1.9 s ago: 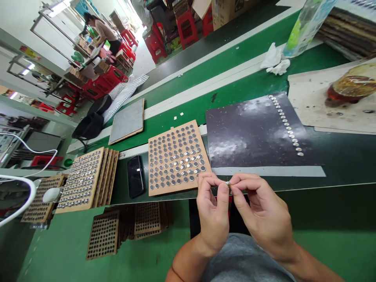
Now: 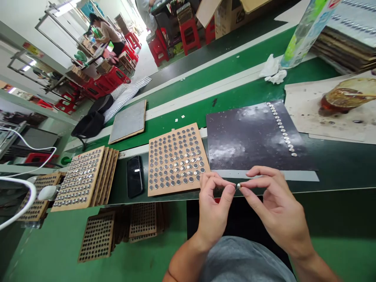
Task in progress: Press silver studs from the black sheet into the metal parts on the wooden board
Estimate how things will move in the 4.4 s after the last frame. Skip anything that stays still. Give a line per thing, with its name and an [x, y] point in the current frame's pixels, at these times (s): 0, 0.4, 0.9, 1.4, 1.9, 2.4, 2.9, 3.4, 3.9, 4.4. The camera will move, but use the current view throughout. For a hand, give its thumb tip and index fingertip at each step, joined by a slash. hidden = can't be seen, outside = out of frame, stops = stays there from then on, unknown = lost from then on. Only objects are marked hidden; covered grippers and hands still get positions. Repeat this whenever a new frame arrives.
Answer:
round metal part: [234, 186] [227, 186] [226, 186] [227, 186] [231, 193] [231, 192] [229, 188] [227, 186] [174, 180] hidden
silver stud: [239, 186] [226, 186] [225, 185] [226, 185] [231, 192] [232, 191] [229, 187] [227, 185] hidden hidden
left hand: [231, 180]/[231, 189] [222, 182]/[224, 192] [220, 183]/[223, 191] [218, 182]/[223, 193] [224, 191]/[227, 195] [225, 189]/[228, 195] [222, 184]/[226, 194] [221, 181]/[225, 193] [178, 177]/[181, 183] [176, 180]/[177, 184]
right hand: [242, 185]/[240, 186] [233, 192]/[230, 189] [233, 188]/[232, 190] [239, 187]/[238, 191] [240, 186]/[238, 192] [233, 188]/[234, 197] [233, 193]/[233, 194] [232, 190]/[232, 192] [258, 171]/[260, 164] [303, 152]/[301, 160]

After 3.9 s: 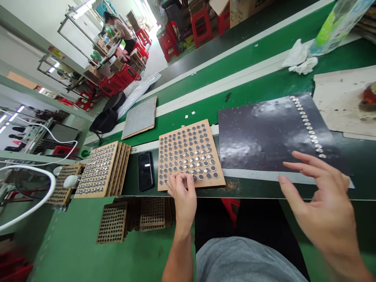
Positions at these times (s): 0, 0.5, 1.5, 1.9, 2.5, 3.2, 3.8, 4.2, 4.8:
round metal part: hidden [183, 178] [250, 190] [247, 190] [246, 190] [249, 194] [247, 190] [244, 188] [198, 166]
silver stud: [323, 157] [323, 157] [254, 191] [250, 190] [249, 190] [253, 194] [250, 190] [247, 188] hidden
left hand: [189, 174]/[191, 180] [186, 177]/[187, 181] [248, 185]/[247, 194] [240, 185]/[243, 195] [237, 185]/[240, 196] [242, 189]/[244, 197] [239, 185]/[240, 194] [241, 183]/[242, 196] [198, 165]/[200, 170]
right hand: [279, 173]/[282, 165] [337, 154]/[333, 163] [257, 192]/[254, 192] [253, 196]/[257, 189] [266, 191]/[263, 195] [254, 190]/[253, 198] [254, 194]/[252, 198] [252, 192]/[253, 195] [295, 165]/[292, 159]

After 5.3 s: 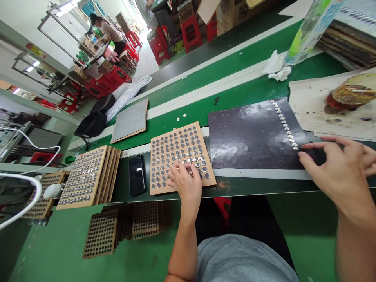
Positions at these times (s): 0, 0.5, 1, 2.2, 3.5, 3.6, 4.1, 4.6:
round metal part: [192, 164] [237, 179] [233, 184] [228, 183] [234, 188] [234, 188] [234, 189] [230, 185]
silver stud: [295, 148] [251, 177] [234, 183] [228, 183] [235, 188] [235, 187] [236, 188] [231, 184]
left hand: [190, 166]/[192, 169] [232, 175]/[234, 182] [227, 179]/[229, 188] [222, 180]/[225, 190] [227, 184]/[230, 192] [226, 183]/[229, 193] [229, 184]/[230, 194] [222, 181]/[225, 191]
right hand: [290, 151]/[303, 151] [254, 177]/[254, 177] [238, 189]/[237, 184] [237, 193]/[239, 181] [261, 179]/[249, 182] [274, 181]/[252, 179] [241, 182]/[240, 194] [239, 189]/[238, 194]

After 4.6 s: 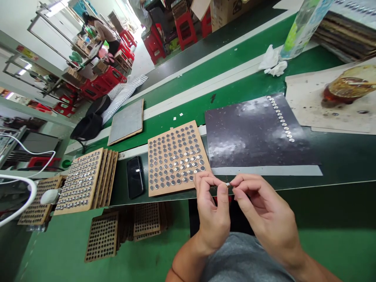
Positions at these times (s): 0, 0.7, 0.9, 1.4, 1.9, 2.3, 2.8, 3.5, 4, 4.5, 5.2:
round metal part: [228, 184] [227, 183] [226, 183] [225, 183] [201, 174] hidden hidden hidden hidden hidden hidden
round metal part: hidden hidden hidden hidden hidden hidden [184, 178] [235, 183] [227, 183] stops
silver stud: [291, 140] [291, 140] [291, 140] [291, 140] [291, 140] [291, 140] [291, 140] [238, 184] [228, 183] stops
left hand: [219, 181]/[223, 191] [218, 181]/[222, 190] [219, 181]/[223, 190] [220, 178]/[223, 190] [199, 174]/[205, 182] [185, 179]/[188, 183] [184, 178]/[186, 182] [232, 178]/[233, 186] [222, 179]/[224, 190] stops
right hand: [237, 188]/[236, 193] [238, 187]/[233, 189] [231, 186]/[231, 192] [230, 184]/[230, 191] [253, 173]/[247, 170] [269, 161]/[266, 155] [294, 139]/[300, 143] [238, 185]/[239, 187] [233, 192]/[232, 184] [240, 184]/[239, 188] [244, 186]/[241, 191]

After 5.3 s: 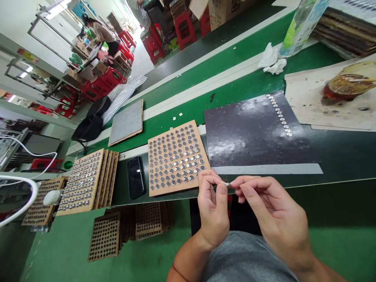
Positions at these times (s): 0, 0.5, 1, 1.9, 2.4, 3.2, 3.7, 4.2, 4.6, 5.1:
round metal part: [227, 184] [230, 189] [230, 189] [226, 182] [180, 180] hidden hidden hidden hidden hidden
round metal part: hidden hidden hidden hidden hidden [170, 177] [197, 174] [227, 183] stops
silver stud: [289, 135] [289, 135] [289, 135] [289, 135] [289, 135] [289, 135] [276, 143] [227, 184] [222, 182] [223, 183]
left hand: [220, 181]/[224, 190] [222, 186]/[226, 190] [223, 184]/[226, 191] [221, 179]/[224, 189] [181, 178]/[186, 184] [169, 177]/[171, 180] [198, 174]/[201, 179] [222, 179]/[224, 187] [217, 179]/[222, 187] [217, 180]/[221, 188]
right hand: [242, 185]/[240, 189] [250, 181]/[243, 180] [239, 182]/[233, 192] [231, 184]/[231, 191] [255, 171]/[248, 167] [300, 136]/[303, 138] [278, 142]/[280, 146] [231, 184]/[229, 185] [230, 191]/[227, 182] [236, 185]/[234, 187]

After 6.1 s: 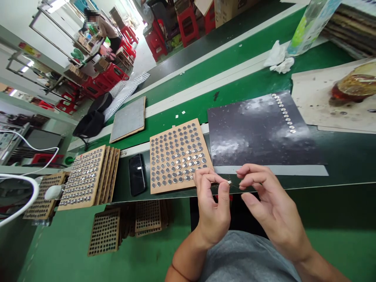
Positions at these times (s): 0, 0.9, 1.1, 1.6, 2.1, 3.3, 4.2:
round metal part: [229, 182] [234, 189] [234, 189] [233, 186] [231, 184] hidden hidden
round metal part: hidden hidden hidden hidden hidden [172, 180] [233, 180]
silver stud: [229, 182] [234, 189] [235, 189] [233, 186] [231, 184] hidden hidden
silver stud: [293, 131] [293, 131] [293, 131] [293, 131] [293, 131] [293, 131] [237, 180]
left hand: [222, 181]/[225, 186] [226, 186]/[229, 192] [227, 186]/[229, 192] [226, 183]/[229, 192] [225, 181]/[228, 190] [172, 180]/[174, 184] [231, 175]/[231, 185]
right hand: [242, 189]/[240, 188] [251, 180]/[250, 187] [248, 185]/[244, 181] [244, 185]/[236, 187] [237, 186]/[237, 194] [286, 147]/[288, 145] [238, 180]/[238, 182]

